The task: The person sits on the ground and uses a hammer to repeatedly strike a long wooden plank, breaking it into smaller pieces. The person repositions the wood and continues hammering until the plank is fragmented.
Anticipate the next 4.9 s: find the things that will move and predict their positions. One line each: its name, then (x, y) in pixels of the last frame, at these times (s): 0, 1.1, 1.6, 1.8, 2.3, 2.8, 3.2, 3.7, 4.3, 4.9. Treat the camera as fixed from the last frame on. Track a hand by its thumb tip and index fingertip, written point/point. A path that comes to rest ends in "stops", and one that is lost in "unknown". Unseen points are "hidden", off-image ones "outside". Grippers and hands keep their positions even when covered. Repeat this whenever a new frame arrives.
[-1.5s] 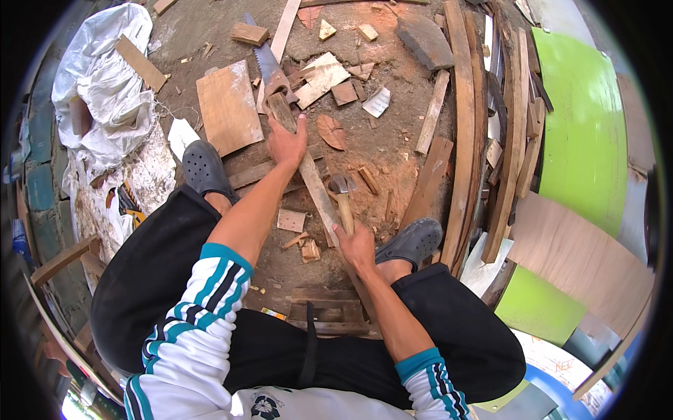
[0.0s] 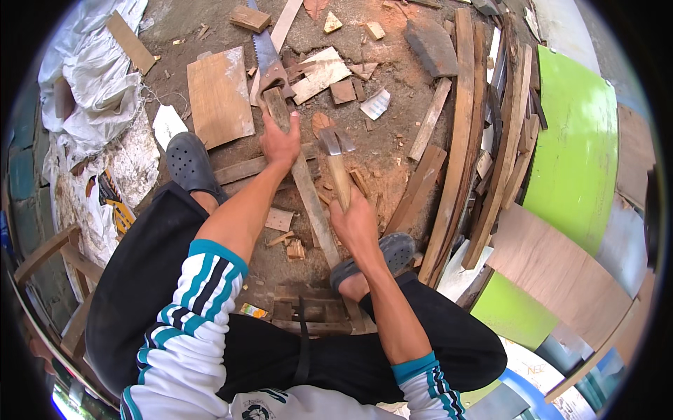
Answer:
claw hammer with wooden handle: (338, 171) (360, 175) (356, 200) (367, 200) (378, 194) (356, 188) (368, 188) (330, 199) (355, 191) (349, 212)
long weathered wooden plank: (313, 205) (312, 204) (312, 199) (326, 199) (344, 199) (339, 201) (349, 201) (308, 204) (338, 188) (333, 194)
left hand: (297, 113)/(265, 107) (296, 111)/(268, 107) (297, 107)/(263, 105) (319, 103)/(287, 86) (353, 100)/(326, 82) (342, 95)/(316, 81) (340, 177)/(317, 159) (279, 166)/(263, 162) (290, 177)/(279, 169) (321, 136)/(297, 120)
right hand: (335, 202)/(344, 198) (346, 192)/(354, 197) (343, 215)/(347, 227) (354, 215)/(355, 226) (347, 212)/(366, 204) (334, 211)/(348, 197) (345, 208)/(357, 198) (313, 227)/(332, 211) (339, 211)/(358, 207) (335, 229)/(348, 221)

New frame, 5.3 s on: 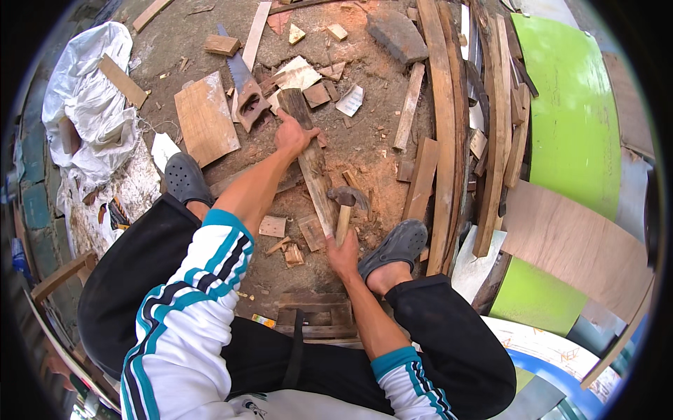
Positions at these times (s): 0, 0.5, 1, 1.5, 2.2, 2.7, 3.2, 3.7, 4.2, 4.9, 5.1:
claw hammer with wooden handle: (345, 217) (345, 218) (340, 203) (341, 198) (328, 206) (349, 194) (314, 206) (316, 204) (334, 193) (352, 242) (355, 258)
long weathered wooden plank: (319, 194) (311, 196) (305, 192) (298, 181) (296, 176) (299, 184) (293, 172) (290, 168) (298, 186) (310, 198) (311, 201)
left hand: (322, 129)/(276, 111) (302, 140)/(259, 124) (293, 119)/(272, 100) (285, 106)/(275, 97) (282, 106)/(275, 97) (280, 108)/(274, 100) (282, 108)/(276, 100) (279, 109)/(274, 101) (279, 108)/(274, 100) (279, 141)/(269, 149) (295, 172)/(289, 181)
right hand: (331, 236)/(345, 224) (329, 239)/(342, 235) (326, 215)/(332, 223) (317, 216)/(320, 220) (321, 225)/(323, 226) (327, 212)/(327, 215) (316, 217)/(321, 224) (317, 226)/(320, 221) (319, 217)/(321, 212) (339, 268)/(346, 273) (343, 286)/(348, 290)

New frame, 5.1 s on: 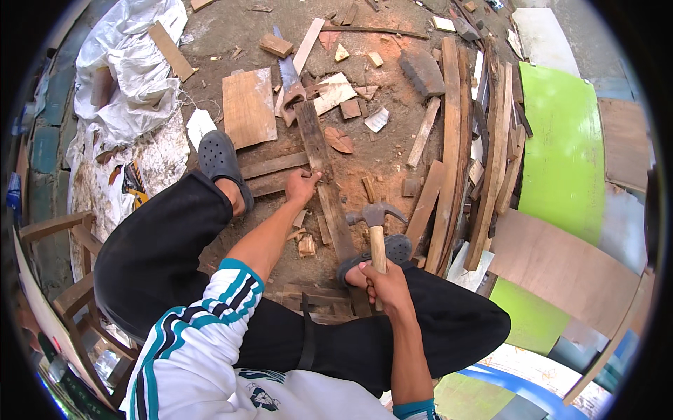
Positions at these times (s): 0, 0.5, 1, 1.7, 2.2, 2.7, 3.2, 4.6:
claw hammer with wooden handle: (376, 241) (333, 230) (302, 199) (292, 190) (293, 188) (299, 188) (308, 192) (302, 199)
long weathered wooden plank: (330, 199) (328, 186) (327, 184) (329, 186) (330, 188) (331, 183) (332, 179) (339, 173)
left hand: (320, 172)/(311, 180) (293, 160)/(290, 162) (329, 145)/(318, 105) (330, 150)/(313, 107) stops
right hand: (363, 265)/(366, 271) (333, 240)/(341, 257) (304, 202)/(311, 221) (295, 196)/(294, 219) (301, 191)/(293, 216) (308, 190)/(299, 215) (317, 193)/(305, 218) (296, 208)/(312, 230)

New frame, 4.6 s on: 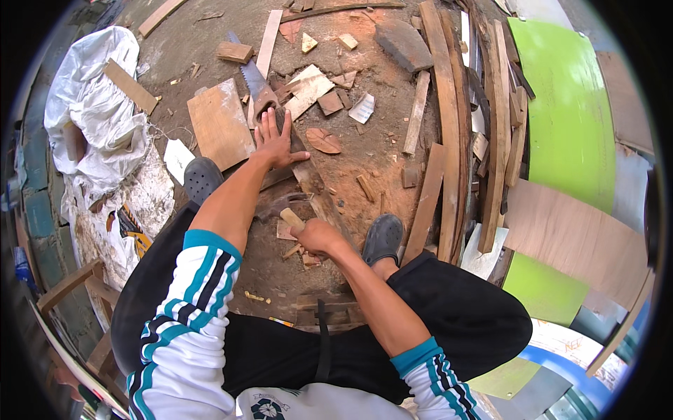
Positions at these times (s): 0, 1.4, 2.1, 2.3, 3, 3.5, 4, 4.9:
claw hammer with wooden handle: (292, 218) (305, 218) (320, 211) (329, 210) (309, 215) (303, 203) (306, 211) (332, 236)
long weathered wooden plank: (319, 199) (317, 235) (294, 277) stops
short rectangular wood block: hidden hidden (320, 248) (318, 245) (284, 243) (283, 243) (259, 227) hidden
left hand: (309, 157)/(285, 111) (307, 161)/(293, 121) (289, 204)/(292, 203) (335, 238)/(322, 218) (301, 236)/(281, 228) (295, 220)/(276, 222) (273, 210)/(252, 215) (273, 181)/(252, 153)
right hand: (287, 230)/(309, 249) (314, 224)/(330, 238) (332, 230)/(347, 222) (338, 231)/(350, 227) (309, 232)/(324, 236) (303, 220)/(312, 226) (311, 234)/(317, 231) (330, 252)/(344, 248)

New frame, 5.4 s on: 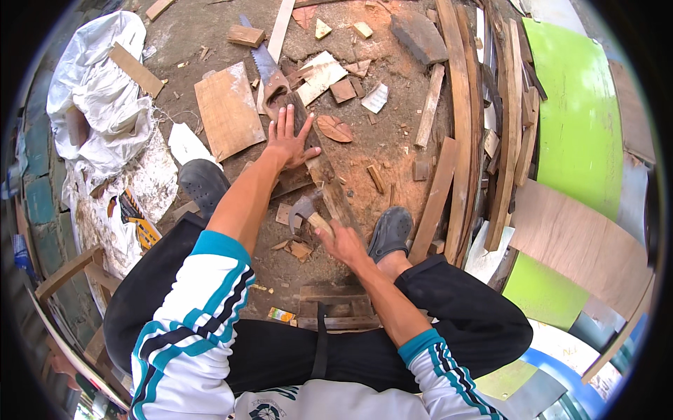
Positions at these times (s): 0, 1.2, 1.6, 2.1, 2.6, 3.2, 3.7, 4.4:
claw hammer with wooden handle: (318, 223) (317, 239) (303, 248) (321, 234) (420, 220) (432, 290) (441, 298) (406, 317)
long weathered wooden plank: (331, 192) hidden (331, 179) (338, 199) (346, 219) (351, 220) (332, 243) (94, 402)
right hand: (315, 237)/(327, 232) (317, 249)/(327, 246) (309, 254)/(320, 251) (325, 244)/(336, 241) (407, 225)/(407, 231) (419, 303)/(414, 311) (425, 309)/(412, 312) (391, 324)/(381, 322)

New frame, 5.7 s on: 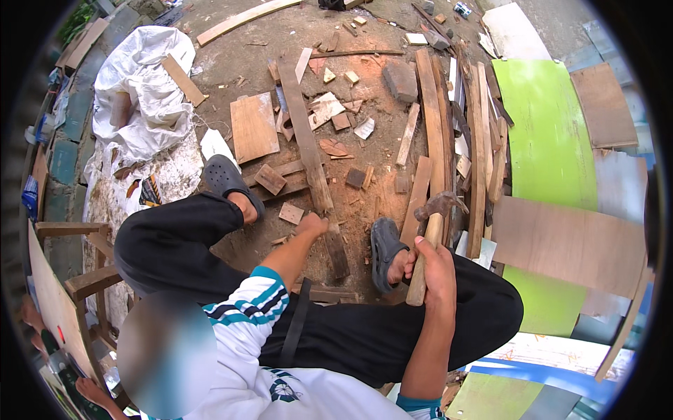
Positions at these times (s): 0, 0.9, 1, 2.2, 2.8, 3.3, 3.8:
claw hammer with wooden handle: (431, 236) (380, 258) (378, 258) (369, 257) (369, 248) (371, 244) (372, 238)
short rectangular wood block: (270, 180) (277, 187) (273, 185) (269, 186) (276, 197) (313, 229) (335, 222)
left hand: (328, 222)/(314, 222) (279, 187)/(265, 161) (285, 183)/(270, 161) (334, 188)/(307, 189) (272, 203)/(262, 179) (311, 239)/(300, 227) (330, 235)/(322, 220)
right hand: (418, 235)/(414, 247) (369, 269)/(375, 274) (368, 270)/(373, 275) (359, 267)/(366, 270) (358, 255)/(363, 262) (362, 251)/(367, 249) (372, 245)/(366, 237)

